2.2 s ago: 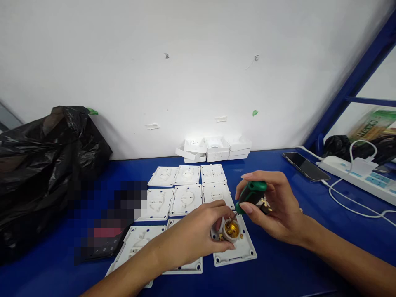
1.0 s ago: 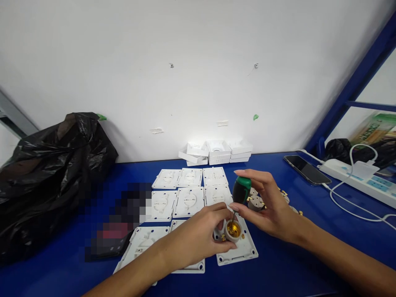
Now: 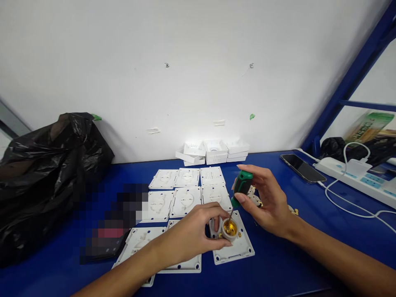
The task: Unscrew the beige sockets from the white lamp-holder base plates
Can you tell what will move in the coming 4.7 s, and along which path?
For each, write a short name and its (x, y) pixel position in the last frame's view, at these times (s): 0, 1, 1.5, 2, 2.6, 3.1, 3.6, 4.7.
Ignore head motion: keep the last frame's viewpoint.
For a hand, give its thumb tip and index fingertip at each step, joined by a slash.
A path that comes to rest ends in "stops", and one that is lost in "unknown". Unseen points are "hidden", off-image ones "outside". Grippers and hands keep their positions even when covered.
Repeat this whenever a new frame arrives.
right hand: (236, 197)/(239, 168) (232, 197)/(235, 183) (237, 200)/(240, 175) (239, 197)/(240, 171) (238, 200)/(240, 173) (237, 202)/(238, 174) (238, 203)/(239, 178) (239, 198)/(233, 170)

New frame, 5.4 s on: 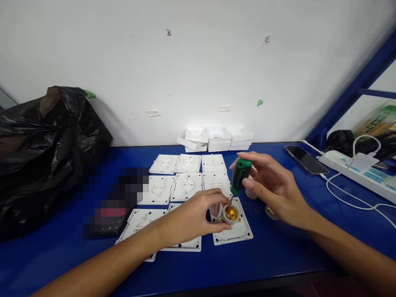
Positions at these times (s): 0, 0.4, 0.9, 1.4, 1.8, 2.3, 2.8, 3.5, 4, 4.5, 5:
green and black screwdriver: (239, 177) (241, 178) (248, 180) (254, 185) (249, 186) (242, 178) (245, 181) (242, 179) (243, 185) (244, 180) (248, 189)
right hand: (242, 183)/(237, 158) (244, 182)/(239, 159) (237, 192)/(244, 162) (241, 194)/(256, 167) (237, 203)/(245, 169) (240, 192)/(244, 157) (239, 193)/(246, 159) (241, 190)/(241, 158) (246, 193)/(242, 164) (242, 191)/(246, 160) (238, 203)/(247, 170)

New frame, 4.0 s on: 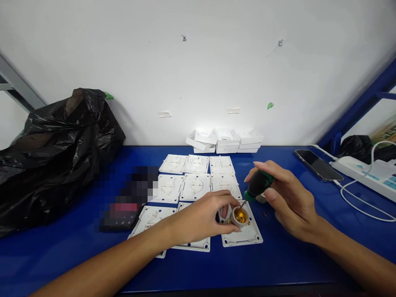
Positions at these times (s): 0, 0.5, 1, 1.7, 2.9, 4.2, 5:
right hand: (259, 195)/(256, 166) (254, 193)/(260, 162) (250, 205)/(263, 172) (252, 203)/(261, 168) (248, 202)/(255, 168) (246, 208)/(250, 170) (247, 205)/(252, 168)

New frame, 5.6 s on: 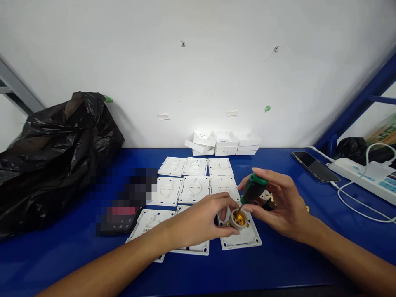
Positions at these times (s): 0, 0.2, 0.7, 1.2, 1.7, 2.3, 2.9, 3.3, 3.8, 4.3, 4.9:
green and black screwdriver: (252, 190) (253, 188) (253, 188) (255, 188) (251, 190) (249, 187) (250, 188) (249, 185) (246, 183) (250, 186) (272, 164)
right hand: (245, 207)/(254, 172) (248, 201)/(255, 170) (251, 198)/(254, 170) (249, 198)/(258, 171) (250, 202)/(249, 173) (249, 198)/(246, 168) (249, 200)/(249, 171) (248, 197)/(248, 168) (247, 197)/(244, 164) (248, 201)/(252, 170) (266, 169)/(289, 148)

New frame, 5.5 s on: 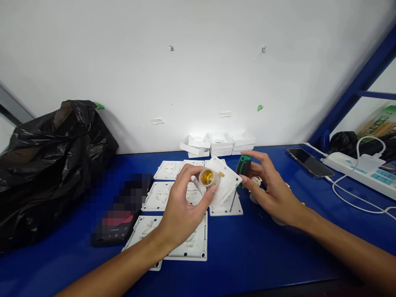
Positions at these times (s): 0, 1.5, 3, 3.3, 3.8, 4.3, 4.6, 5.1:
green and black screwdriver: (241, 174) (260, 172) (258, 162) (259, 160) (257, 162) (257, 163) (260, 179) (258, 179)
beige socket with brass insert: (208, 178) (223, 185) stops
white square base plate: (219, 181) (224, 190) stops
white square base plate: (225, 200) (237, 238) (234, 228) stops
left hand: (213, 184)/(211, 177) (237, 254)/(230, 227) (243, 216)/(242, 207) (239, 208)/(237, 208) (241, 211)/(233, 211) (241, 210)/(230, 212) (238, 214)/(229, 217) (234, 212)/(229, 214)
right hand: (240, 178)/(238, 156) (250, 176)/(249, 154) (257, 156)/(263, 139) (259, 154)/(265, 138) (255, 157)/(262, 140) (255, 163)/(262, 142) (256, 188)/(273, 159) (252, 191)/(267, 162)

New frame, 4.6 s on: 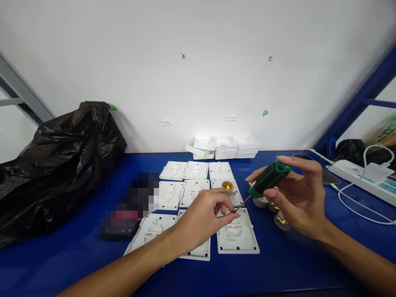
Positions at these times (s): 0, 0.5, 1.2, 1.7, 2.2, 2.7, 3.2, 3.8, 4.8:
green and black screwdriver: (265, 181) (263, 182) (260, 177) (267, 171) (271, 164) (273, 162) (276, 160) (273, 162) (272, 162)
beige socket with brass insert: (283, 222) (283, 222) (283, 222) (283, 222) (286, 217) (280, 216) (287, 223) (242, 219) (234, 219)
small metal screw: (236, 210) (234, 209) (239, 210) (243, 206) (255, 201) (259, 200) (259, 196) (254, 199) (255, 199)
left hand: (242, 216)/(233, 219) (238, 214)/(233, 216) (237, 244)/(234, 213) (218, 190)/(220, 189) (300, 243)/(303, 242) (295, 245)/(292, 240) (315, 250)/(312, 249) (248, 232)/(249, 215) (246, 232)/(233, 213)
right hand: (261, 191)/(279, 163) (257, 193)/(273, 165) (254, 182)/(266, 156) (259, 176)/(274, 150) (264, 162)/(273, 142) (266, 162)/(274, 141) (269, 158)/(278, 139) (265, 160)/(276, 140) (264, 161)/(274, 141)

